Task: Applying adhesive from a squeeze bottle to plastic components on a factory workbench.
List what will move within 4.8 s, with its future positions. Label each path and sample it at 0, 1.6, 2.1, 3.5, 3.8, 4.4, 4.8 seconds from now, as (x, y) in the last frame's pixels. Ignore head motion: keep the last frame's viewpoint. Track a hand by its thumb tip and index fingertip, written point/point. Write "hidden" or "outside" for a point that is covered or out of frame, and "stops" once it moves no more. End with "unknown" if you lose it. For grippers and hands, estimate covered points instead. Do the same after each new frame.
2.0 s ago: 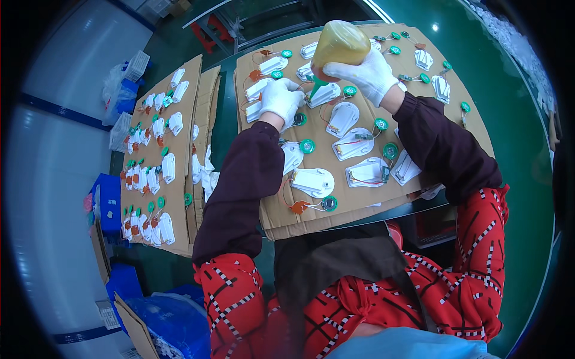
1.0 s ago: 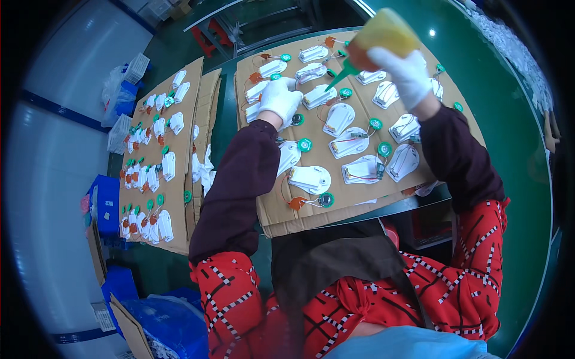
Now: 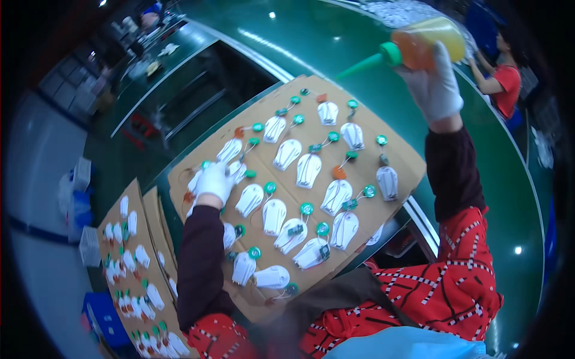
yellow glue squeeze bottle with green nozzle: (422, 47) (227, 134) (228, 139) (235, 139) (231, 135) (233, 136) (241, 131)
right hand: (440, 48)/(411, 29) (221, 155)/(222, 129) (223, 165)/(222, 132) (228, 161)/(229, 133) (225, 154)/(229, 126) (225, 158)/(229, 128) (237, 147)/(237, 123)

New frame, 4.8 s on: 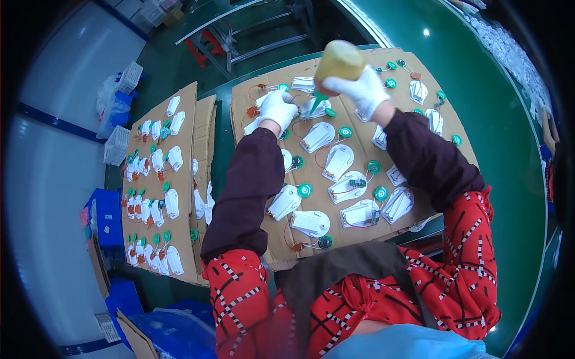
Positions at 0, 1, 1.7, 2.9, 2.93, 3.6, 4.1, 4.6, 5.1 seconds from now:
yellow glue squeeze bottle with green nozzle: (338, 67) (423, 37) (386, 38) (367, 43) (361, 43) (321, 46) stops
white plastic housing with wired green disc: (304, 84) (317, 83) stops
left hand: (293, 108)/(290, 105) (302, 84)/(300, 82) (310, 85)/(305, 83) (298, 81)/(295, 79) stops
right hand: (330, 80)/(334, 59) (427, 40)/(417, 28) (378, 40)/(378, 37) (356, 49)/(357, 39) (350, 51)/(351, 39) (306, 61)/(320, 38) (311, 66)/(323, 43) stops

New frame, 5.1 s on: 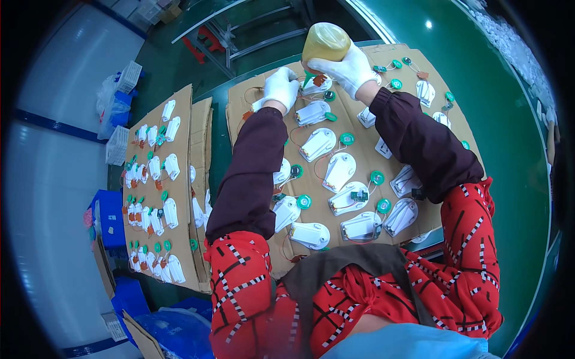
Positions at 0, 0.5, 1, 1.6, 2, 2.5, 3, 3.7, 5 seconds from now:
yellow glue squeeze bottle with green nozzle: (324, 48) (365, 37) (533, 149) (535, 189) (510, 182) (508, 189) (500, 200) (470, 217) (464, 224)
white plastic housing with wired green disc: (401, 216) (401, 216) (401, 216) (401, 216) (401, 216) (412, 203) (417, 199) (414, 224) (414, 221)
left hand: (294, 83)/(292, 78) (298, 82)/(294, 76) (280, 76)/(282, 66) (361, 212)/(369, 196) (390, 229)/(387, 213) (396, 208)/(396, 205) (400, 203)/(397, 200) stops
right hand: (308, 65)/(324, 38) (356, 46)/(357, 32) (540, 159)/(529, 129) (544, 197)/(537, 170) (520, 193)/(510, 164) (514, 199)/(504, 172) (502, 222)/(496, 179) (457, 242)/(467, 193) (443, 248)/(460, 200)

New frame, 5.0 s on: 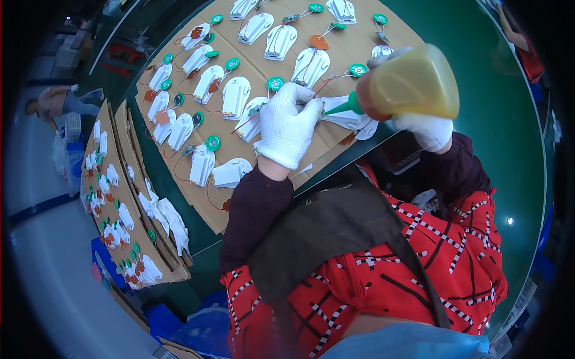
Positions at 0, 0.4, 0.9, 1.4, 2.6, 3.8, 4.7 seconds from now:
yellow glue squeeze bottle with green nozzle: (406, 86) (407, 67) (411, 95) (415, 114) (401, 57) (470, 52) (450, 33)
white plastic housing with wired green disc: (344, 112) (347, 112) (345, 101) (345, 98) (345, 99) (340, 100) (340, 100)
left hand: (317, 102)/(311, 100) (318, 103)/(314, 103) (318, 100)/(314, 99) (319, 99)/(313, 97) (317, 102)/(312, 101) (304, 96)/(299, 85) (324, 65)/(323, 59)
right hand: (391, 125)/(387, 61) (392, 96)/(391, 51) (388, 135)/(396, 62) (393, 153)/(401, 78) (383, 88)/(384, 40) (496, 69)/(447, 27) (466, 40)/(432, 24)

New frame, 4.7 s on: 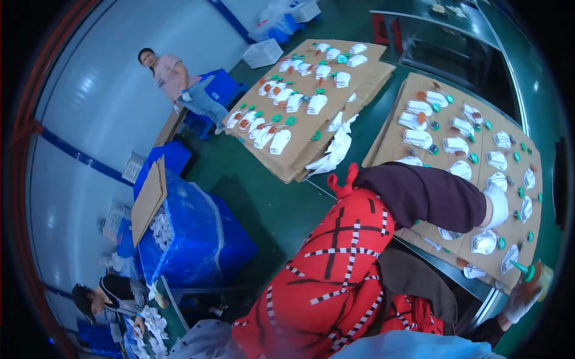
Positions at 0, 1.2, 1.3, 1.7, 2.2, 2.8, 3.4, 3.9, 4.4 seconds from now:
left hand: (489, 218)/(492, 215) (483, 211)/(486, 207) (484, 211)/(487, 208) (485, 204)/(485, 207) (488, 203)/(486, 200) (485, 169)/(487, 163) (484, 201)/(484, 198) (487, 209)/(487, 208) (484, 205)/(486, 199)

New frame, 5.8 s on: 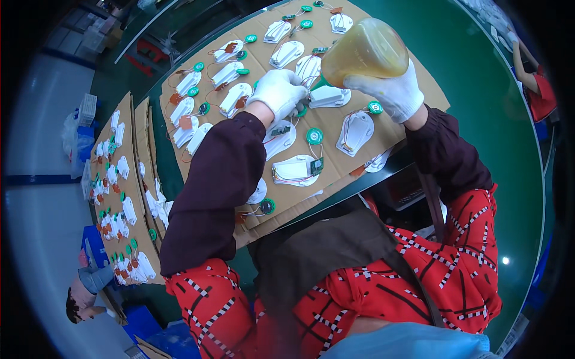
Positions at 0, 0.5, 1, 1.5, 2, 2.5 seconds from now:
yellow glue squeeze bottle with green nozzle: (363, 54) (364, 70) (363, 50) (360, 45) (360, 52) (369, 54)
right hand: (345, 85)/(352, 42) (349, 108)/(350, 54) (348, 78)/(350, 40) (344, 74)/(348, 36) (346, 84)/(349, 42) (353, 80)/(355, 43)

